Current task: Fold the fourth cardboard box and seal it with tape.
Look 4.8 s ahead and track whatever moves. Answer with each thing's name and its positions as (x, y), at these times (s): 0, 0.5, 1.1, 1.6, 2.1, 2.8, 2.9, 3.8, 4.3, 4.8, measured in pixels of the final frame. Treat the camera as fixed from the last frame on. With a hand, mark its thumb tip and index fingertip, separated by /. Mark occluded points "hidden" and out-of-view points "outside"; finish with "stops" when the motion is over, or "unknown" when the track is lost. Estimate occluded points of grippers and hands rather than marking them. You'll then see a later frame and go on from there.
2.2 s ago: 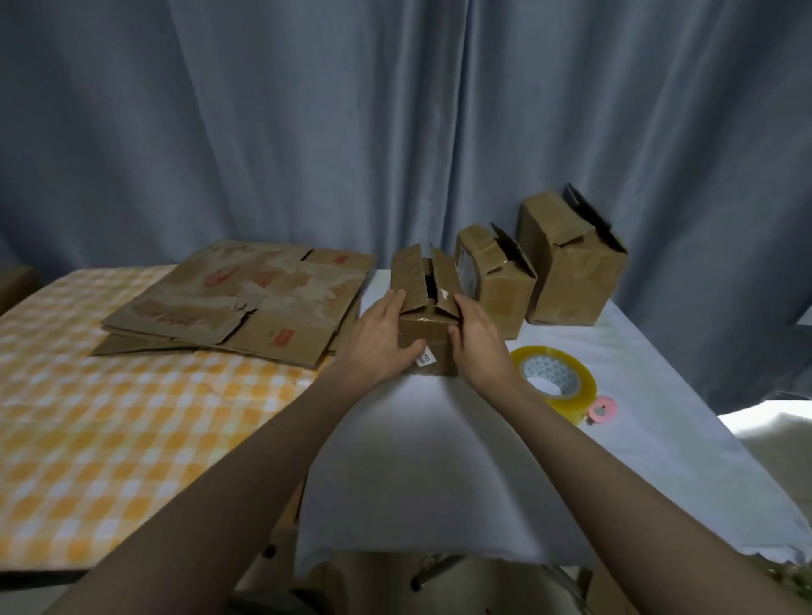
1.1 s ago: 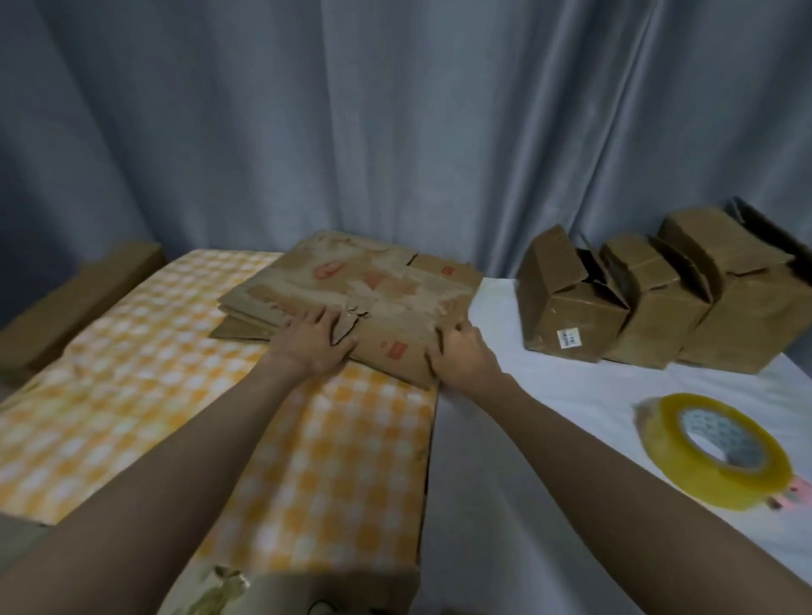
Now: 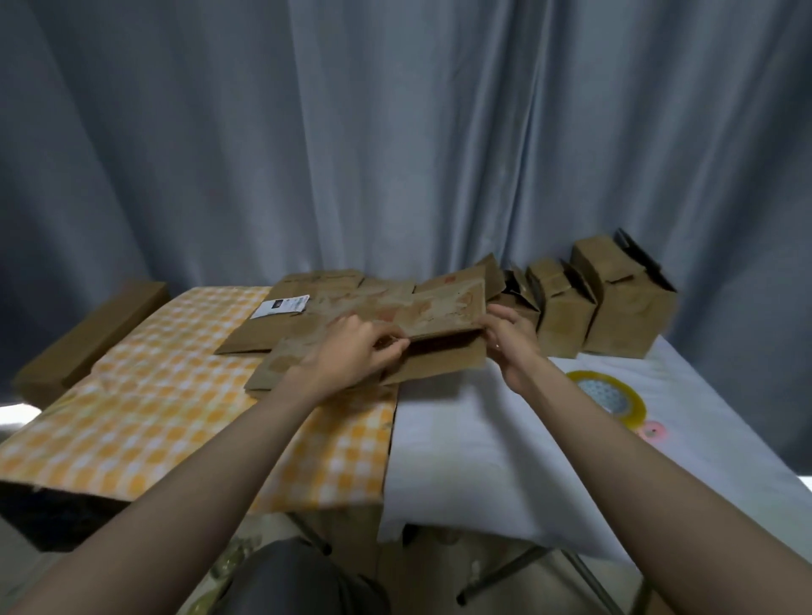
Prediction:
large worn cardboard box with red print: (381, 330) (413, 311) (552, 278) (542, 324) (558, 364) (504, 367) (504, 371) (507, 364) (518, 358) (528, 359)
left hand: (412, 345)/(402, 338) (433, 303)/(417, 310) (443, 122)/(420, 145) (419, 202)/(400, 229) (409, 240)/(396, 256) (347, 269)/(343, 277) (356, 274)/(354, 284) (387, 241)/(365, 220) (430, 231)/(445, 222) (431, 222)/(421, 243)
right hand: (474, 320)/(474, 306) (442, 348)/(457, 343) (624, 154)/(599, 159) (586, 218)/(605, 202) (639, 264)/(666, 266) (648, 260)/(651, 266) (642, 267)/(645, 275) (624, 280)/(640, 278) (597, 248)/(607, 260) (611, 257)/(621, 261)

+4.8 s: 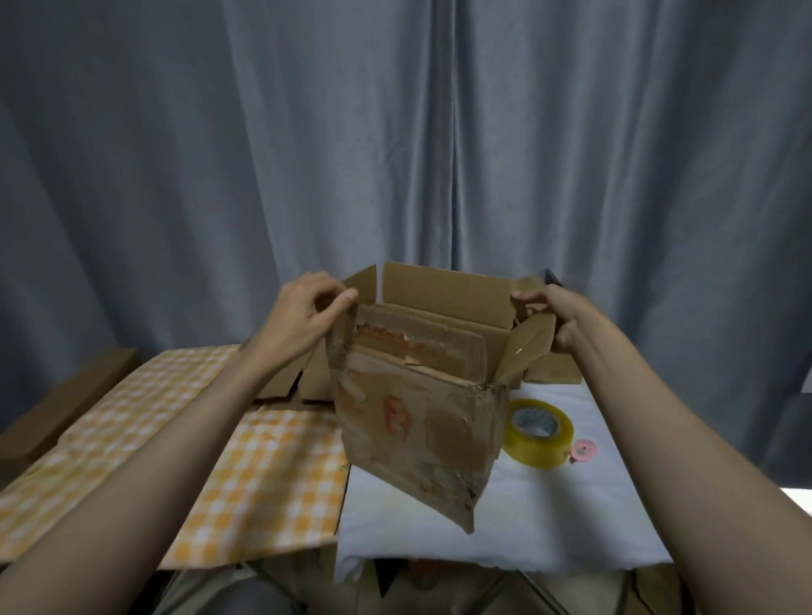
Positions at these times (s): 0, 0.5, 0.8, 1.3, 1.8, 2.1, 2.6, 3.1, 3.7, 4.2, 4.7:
large worn cardboard box with red print: (425, 393) (421, 398) (423, 397) (417, 406) (422, 406) (430, 415) (423, 417) (430, 402) (422, 431) stops
left hand: (351, 287)/(347, 303) (325, 324)/(340, 308) (329, 322)/(337, 318) (341, 305)/(334, 307) (392, 345)/(374, 332) (397, 332)/(344, 315) (399, 334)/(365, 310) (432, 331)/(401, 289) (388, 381)/(372, 350) (440, 450)/(428, 373) (433, 434)/(435, 388)
right hand: (508, 301)/(516, 304) (508, 298)/(512, 302) (513, 296)/(513, 300) (473, 331)/(477, 318) (476, 331)/(474, 326) (469, 342)/(463, 332) (463, 353)/(462, 343) (486, 369)/(489, 362) (452, 387)/(465, 374) (453, 395)/(456, 366) (537, 450)/(526, 439)

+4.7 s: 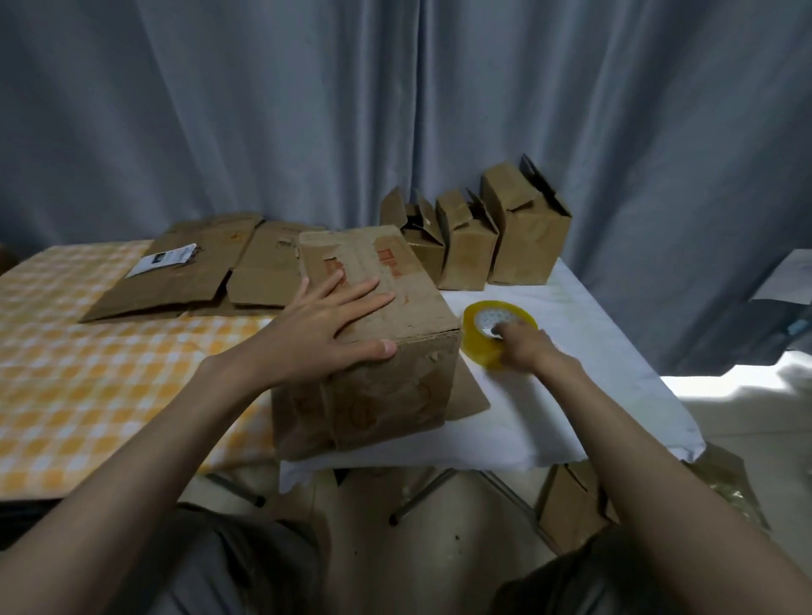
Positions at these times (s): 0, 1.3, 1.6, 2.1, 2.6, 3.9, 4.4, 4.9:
yellow packing tape roll: (497, 334) (462, 218) (467, 213) (486, 202) (468, 191) (372, 240) (368, 229) (375, 227)
left hand: (389, 344)/(392, 288) (424, 175)/(432, 172) (418, 168)/(424, 175) (426, 145)/(401, 132) (353, 95)/(393, 137) (349, 229)/(345, 223) (354, 223)/(348, 219) (338, 216)/(339, 207)
right hand: (500, 353)/(488, 343) (483, 281)/(474, 236) (480, 280)/(472, 230) (471, 202)/(471, 192) (453, 176)/(453, 178) (389, 188)/(369, 215) (389, 178)/(368, 205) (396, 173)/(377, 204)

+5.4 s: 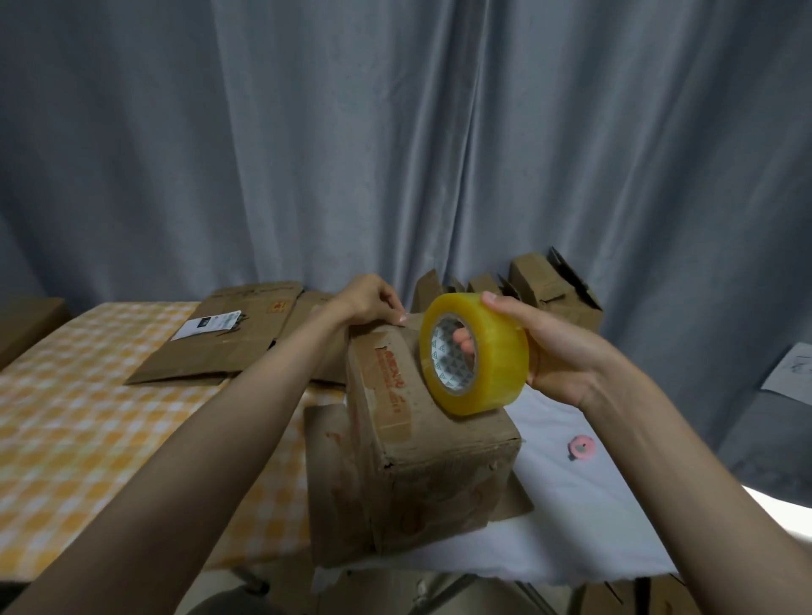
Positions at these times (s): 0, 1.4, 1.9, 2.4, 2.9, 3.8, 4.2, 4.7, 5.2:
large worn cardboard box with red print: (425, 434) (410, 411) (410, 411) (420, 414) (431, 398) (428, 395) (424, 388) stops
yellow packing tape roll: (473, 353) (553, 484) (527, 493) (522, 475) (517, 456) (490, 474) (490, 474) (490, 474) (496, 478)
small round pink cutter: (581, 446) (581, 446) (581, 446) (581, 446) (581, 446) (571, 430) (499, 383) (498, 399) (494, 401)
left hand: (403, 320)/(401, 316) (385, 309)/(376, 311) (394, 307)/(359, 295) (485, 429)/(477, 370) (490, 398)/(502, 369) (461, 407)/(478, 377) (450, 405)/(462, 377) (488, 454)/(459, 387) (504, 458)/(472, 475)
right hand: (481, 297)/(457, 324) (528, 421)/(539, 452) (517, 441)/(519, 455) (512, 422)/(516, 436) (523, 411)/(521, 426) (563, 424)/(562, 426) (493, 387)/(485, 375) (491, 404)/(478, 388) (489, 408)/(476, 395)

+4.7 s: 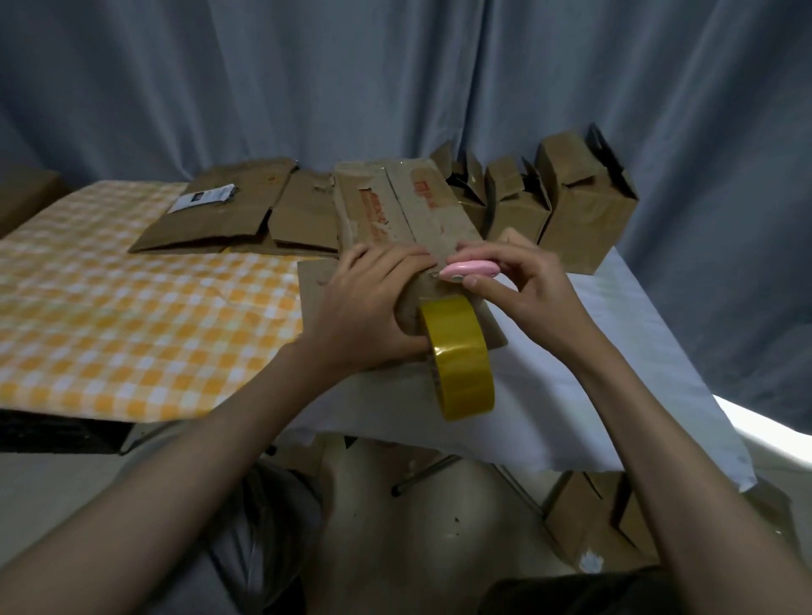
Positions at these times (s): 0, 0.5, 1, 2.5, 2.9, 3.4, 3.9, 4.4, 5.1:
yellow packing tape roll: (457, 356) (457, 355) (458, 358) (524, 356) (532, 339) (535, 342) (556, 351) (561, 353) (548, 329)
small round pink cutter: (469, 270) (466, 274) (459, 283) hidden hidden hidden hidden hidden hidden
left hand: (452, 331)/(433, 261) (458, 327)/(430, 349) (468, 348)/(457, 363) (535, 382)/(523, 370) (561, 319)/(532, 273) (558, 307)/(554, 303) (533, 290)/(542, 297) (548, 300)/(571, 275) (447, 288)/(426, 260)
right hand: (463, 276)/(449, 258) (461, 283)/(448, 268) (454, 287)/(437, 273) (534, 349)/(513, 349) (532, 351)/(531, 347) (533, 351)/(534, 348) (552, 330)/(584, 313) (579, 329)/(578, 327) (567, 286)/(569, 288)

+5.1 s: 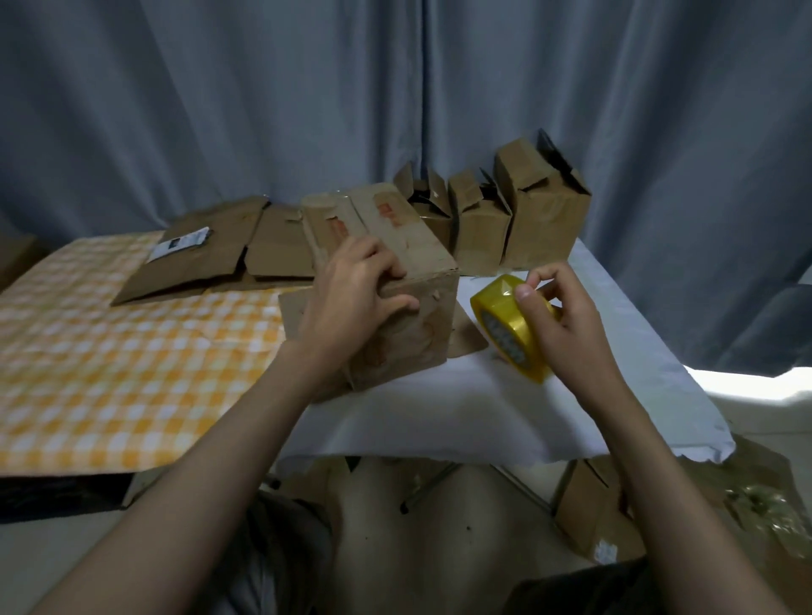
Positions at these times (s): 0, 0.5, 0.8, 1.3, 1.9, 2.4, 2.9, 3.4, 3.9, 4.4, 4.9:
yellow packing tape roll: (514, 327) (496, 297) (504, 275) (501, 260) (525, 274) (502, 292) (494, 310) (490, 319) (485, 334) stops
left hand: (415, 301)/(393, 277) (405, 231)/(397, 221) (400, 209)/(377, 196) (459, 201)/(449, 193) (322, 234)/(320, 240) (310, 291)/(308, 293) (321, 291)/(303, 316) (464, 313)/(450, 244) (462, 320)/(448, 252) (466, 329)/(449, 254) (499, 252)/(447, 267)
right hand: (523, 285)/(525, 287) (492, 244)/(498, 245) (496, 221)/(498, 220) (475, 195)/(482, 197) (552, 258)/(526, 212) (518, 275)/(484, 232) (524, 294)/(475, 258) (501, 294)/(463, 260) (492, 319)/(460, 280) (526, 355)/(527, 358) (521, 360)/(527, 359)

